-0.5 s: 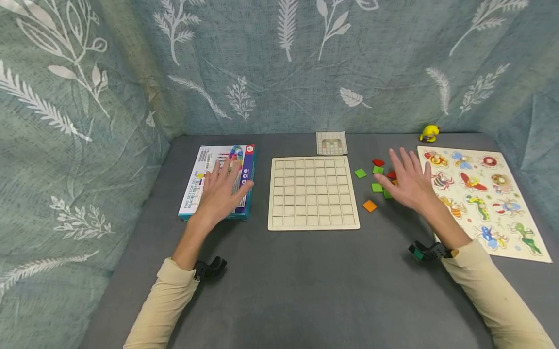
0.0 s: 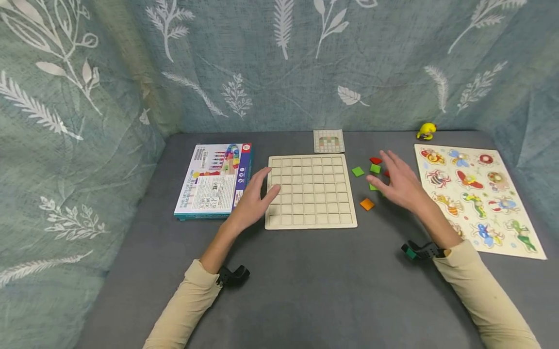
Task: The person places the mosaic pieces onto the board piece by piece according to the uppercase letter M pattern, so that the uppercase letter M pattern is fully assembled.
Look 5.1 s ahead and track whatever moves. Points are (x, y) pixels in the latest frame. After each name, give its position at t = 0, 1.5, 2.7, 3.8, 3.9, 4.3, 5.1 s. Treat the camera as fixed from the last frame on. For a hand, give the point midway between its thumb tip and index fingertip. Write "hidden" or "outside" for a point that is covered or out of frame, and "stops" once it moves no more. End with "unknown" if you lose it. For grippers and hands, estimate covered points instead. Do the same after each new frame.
red quarter-circle mosaic tile: (376, 160) (376, 160) (373, 159) (373, 159) (374, 160) (375, 157) (350, 161)
left hand: (264, 177) (271, 192) (268, 183) (266, 189) stops
right hand: (360, 165) (362, 161) (362, 163) (361, 162) (361, 162) (361, 161) (338, 164)

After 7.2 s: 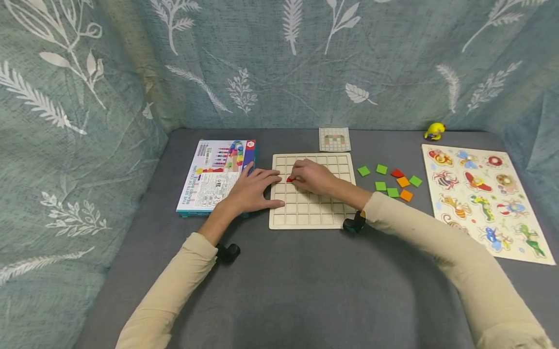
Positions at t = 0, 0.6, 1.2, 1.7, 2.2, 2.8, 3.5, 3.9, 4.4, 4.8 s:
right hand: (282, 183) (342, 191) (370, 190) (362, 181) (349, 170) (345, 171) (346, 173) stops

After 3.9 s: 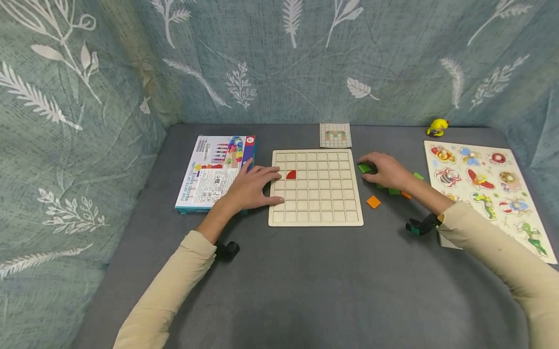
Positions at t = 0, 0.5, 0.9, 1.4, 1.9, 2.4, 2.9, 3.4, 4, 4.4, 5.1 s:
green square mosaic tile: (364, 168) (365, 169) (364, 171) (349, 167) (311, 173) (303, 175) stops
right hand: (348, 170) (349, 171) (348, 172) (335, 171) (299, 176) (290, 177) stops

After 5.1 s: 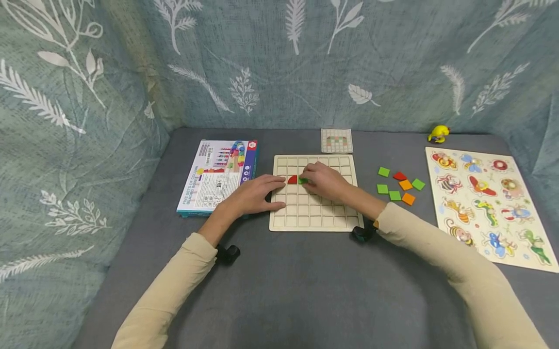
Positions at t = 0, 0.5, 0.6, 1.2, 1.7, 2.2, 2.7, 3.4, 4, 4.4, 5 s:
orange square mosaic tile: (405, 184) (405, 184) (405, 184) (405, 184) (405, 185) (403, 187) (400, 177) (339, 176) (314, 179) stops
right hand: (290, 184) (340, 181) (355, 177) (370, 188) (390, 188) (389, 192) (384, 181) (327, 178) (302, 181) stops

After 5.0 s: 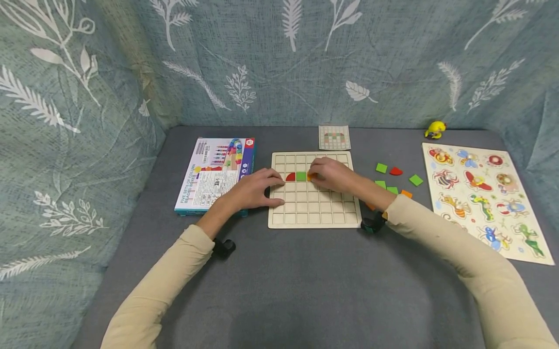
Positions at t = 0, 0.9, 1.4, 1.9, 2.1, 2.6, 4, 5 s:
green square mosaic tile: (380, 184) (380, 184) (380, 184) (380, 184) (380, 184) (380, 186) (323, 176) (323, 176)
right hand: (298, 179) (309, 183) (362, 189) (366, 186) (364, 186) (364, 187) (309, 179) (309, 180)

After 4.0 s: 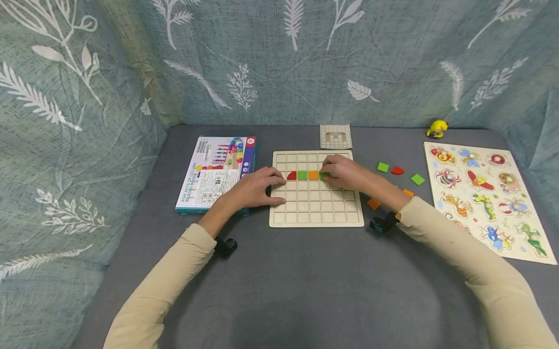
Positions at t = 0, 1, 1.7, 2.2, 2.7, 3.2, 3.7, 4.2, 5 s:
red quarter-circle mosaic tile: (397, 171) (397, 171) (397, 171) (397, 171) (397, 171) (397, 171) (397, 170) (398, 172) (383, 164)
right hand: (310, 178) (310, 179) (311, 180) (331, 175) (375, 170) (378, 169) (378, 171) (379, 176) (365, 169)

